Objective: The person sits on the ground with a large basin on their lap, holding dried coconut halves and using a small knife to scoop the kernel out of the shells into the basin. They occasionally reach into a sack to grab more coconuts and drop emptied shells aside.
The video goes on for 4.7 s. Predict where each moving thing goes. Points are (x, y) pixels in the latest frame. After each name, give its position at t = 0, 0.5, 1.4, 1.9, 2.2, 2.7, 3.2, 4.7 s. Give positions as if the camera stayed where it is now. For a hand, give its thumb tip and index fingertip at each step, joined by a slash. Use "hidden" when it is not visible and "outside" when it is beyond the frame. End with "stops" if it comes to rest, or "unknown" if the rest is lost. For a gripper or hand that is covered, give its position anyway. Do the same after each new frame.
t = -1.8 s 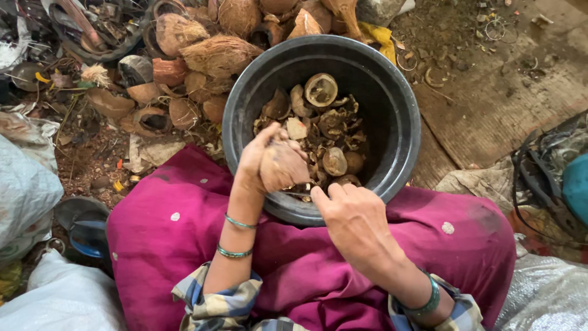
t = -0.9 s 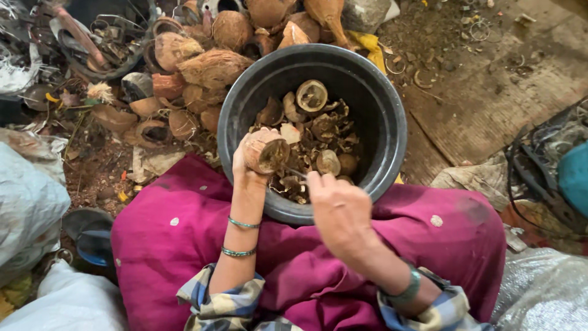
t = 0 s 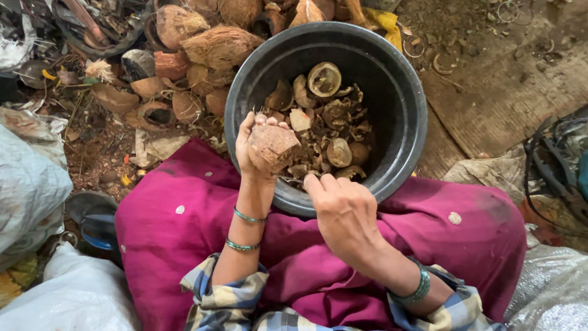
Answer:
brown coconut shell half: (273, 148) (274, 136) (272, 129) (265, 129) (268, 133) (277, 126) (282, 137) (268, 129)
small curved knife: (296, 180) (299, 164) (324, 152) (311, 158) (301, 167) (311, 153) (323, 150) (293, 157)
left hand: (249, 114)/(259, 125) (241, 115)/(254, 119) (250, 104)/(270, 100) (245, 109)/(259, 104) (240, 101)/(257, 108) (245, 100)/(273, 104) (245, 104)/(283, 107) (253, 111)/(262, 111)
right hand: (320, 195)/(311, 180) (326, 174)/(323, 175) (344, 164)/(347, 165) (329, 171)/(337, 174) (322, 176)/(326, 175) (330, 166)/(330, 160) (340, 161)/(339, 157) (316, 171)/(312, 170)

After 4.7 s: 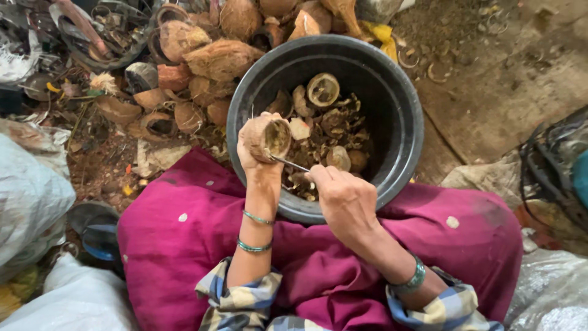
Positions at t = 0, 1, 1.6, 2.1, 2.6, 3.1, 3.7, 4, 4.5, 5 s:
brown coconut shell half: (268, 138) (281, 150) (275, 146) (281, 149) (279, 160) (283, 155) (267, 133) (268, 136) (275, 138) (271, 140)
small curved knife: (294, 165) (302, 180) (307, 166) (307, 164) (313, 189) (301, 186) (297, 162) (298, 164) stops
left hand: (254, 121)/(263, 120) (267, 122)/(277, 123) (258, 122)/(268, 124) (264, 124)/(273, 128) (265, 125)/(276, 129) (275, 127)/(283, 132) (241, 120)/(248, 120) (239, 120)/(248, 118) (243, 124)/(251, 119) (249, 118)/(261, 122)
right hand: (316, 179)/(312, 177) (326, 192)/(325, 188) (327, 174)/(334, 177) (320, 172)/(333, 178) (337, 195)/(333, 192) (324, 195)/(322, 193) (317, 173)/(315, 173) (317, 174)/(315, 175) (317, 176)/(312, 173) (319, 179)/(317, 178)

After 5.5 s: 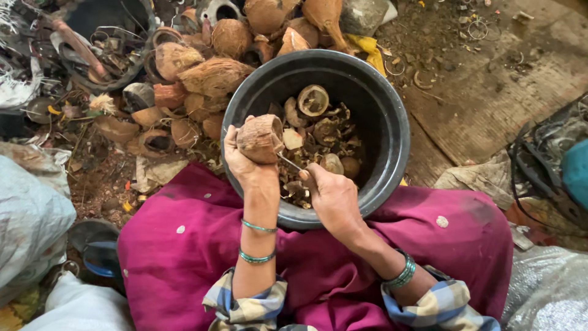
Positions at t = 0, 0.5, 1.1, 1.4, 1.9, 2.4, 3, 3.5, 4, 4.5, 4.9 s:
brown coconut shell half: (260, 139) (267, 133) (256, 138) (257, 140) (271, 147) (288, 159) (283, 162) (290, 162) (262, 155) (269, 160) (287, 155)
small curved knife: (292, 165) (293, 158) (292, 161) (291, 160) (325, 132) (305, 145) (309, 157) (309, 148) (311, 146) (318, 148) (306, 176)
dried coconut kernel piece: hidden hidden hidden hidden hidden hidden hidden hidden (302, 156) (349, 141) (349, 141)
left hand: (229, 129)/(245, 119) (239, 124)/(254, 113) (217, 129)/(223, 128) (222, 130)/(243, 120) (244, 131)/(259, 127) (266, 140)/(275, 143) (271, 136)/(291, 137) (272, 136)/(292, 136) (250, 132)/(255, 128) (252, 134)/(260, 138) (262, 135)/(271, 134)
right hand: (302, 173)/(311, 178) (304, 168)/(309, 175) (302, 171)/(300, 189) (303, 172)/(302, 190) (317, 157)/(318, 153) (311, 163)/(311, 152) (303, 174)/(306, 168) (310, 163)/(312, 158) (309, 158)/(314, 149) (338, 161)/(337, 152) (319, 183)/(322, 178)

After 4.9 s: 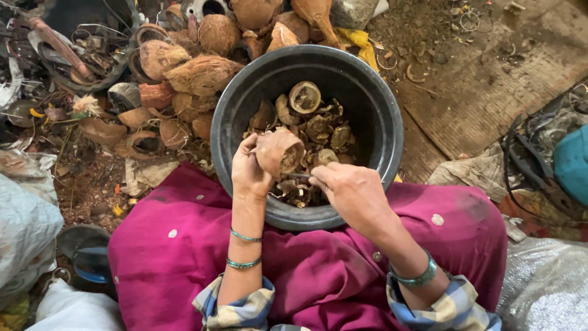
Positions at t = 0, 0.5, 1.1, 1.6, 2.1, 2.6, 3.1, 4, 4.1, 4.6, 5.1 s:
brown coconut shell half: (279, 154) (268, 161) (271, 161) (267, 155) (262, 157) (271, 164) (277, 165) (279, 170) (283, 172) (274, 162) (273, 172)
small curved knife: (300, 176) (288, 185) (281, 184) (287, 176) (308, 173) (304, 189) (281, 197) (300, 195) (297, 197) (291, 174) (286, 198)
left hand: (254, 134)/(262, 132) (249, 140)/(266, 134) (250, 140)/(267, 137) (232, 136)/(240, 139) (243, 133)/(258, 134) (255, 131)/(263, 140) (259, 135)/(266, 144) (263, 135)/(269, 148) (267, 136)/(274, 148) (256, 138)/(276, 139) (262, 136)/(268, 150)
right hand: (312, 183)/(316, 177) (317, 194)/(306, 184) (301, 196)/(299, 193) (306, 188)/(304, 188) (334, 181)/(335, 182) (322, 198)/(317, 196) (300, 209)/(302, 207) (321, 202)/(320, 201) (315, 208)/(315, 205) (311, 181)/(309, 182) (307, 210)/(306, 204)

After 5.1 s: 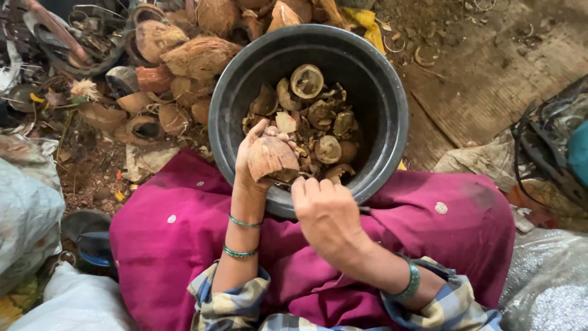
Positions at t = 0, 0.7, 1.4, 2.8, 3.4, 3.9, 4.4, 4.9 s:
brown coconut shell half: (273, 159) (267, 150) (259, 144) (139, 160) outside outside hidden hidden
small curved knife: (285, 185) (295, 168) (295, 156) (336, 135) (330, 139) (328, 145) (317, 147) (303, 161)
left hand: (262, 122)/(268, 136) (248, 121)/(265, 123) (222, 126)/(239, 128) (157, 147)/(138, 144) outside unknown
right hand: (306, 198)/(305, 191) (316, 183)/(315, 182) (320, 170)/(315, 169) (353, 140)/(355, 130) (348, 145)/(346, 134) (350, 151)/(344, 140) (330, 154)/(333, 146) (317, 167)/(320, 158)

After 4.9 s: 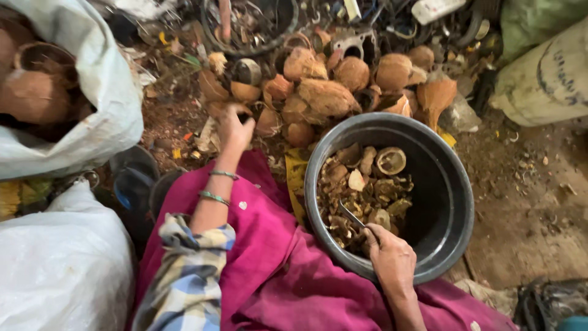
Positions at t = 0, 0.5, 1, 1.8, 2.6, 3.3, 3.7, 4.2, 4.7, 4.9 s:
small curved knife: (356, 219) (348, 220) (350, 218) (363, 200) (416, 198) (381, 206) (364, 247) (360, 236) (354, 227) (352, 225)
husky coconut shell with narrow opening: (234, 114) (233, 116) (231, 124) (226, 144) (392, 194) (355, 198) (343, 202) (356, 213) (351, 201) (352, 198)
tapered brown coconut shell piece: (211, 86) (211, 86) (183, 104) (193, 101) stops
left hand: (252, 118)/(244, 108) (240, 125)/(233, 98) (229, 116)/(219, 110) (189, 137)/(210, 122) (392, 219)/(376, 167) (316, 157)/(358, 175) (311, 160)/(350, 188) (335, 173)/(363, 204) (323, 164)/(351, 180) (318, 168)/(348, 177)
right hand: (367, 231)/(370, 225) (360, 231)/(363, 224) (360, 227)/(363, 221) (373, 217)/(370, 211) (398, 222)/(403, 203) (378, 226)/(381, 213) (384, 267)/(378, 249) (370, 260)/(364, 242) (367, 249)/(363, 233) (365, 239)/(362, 232)

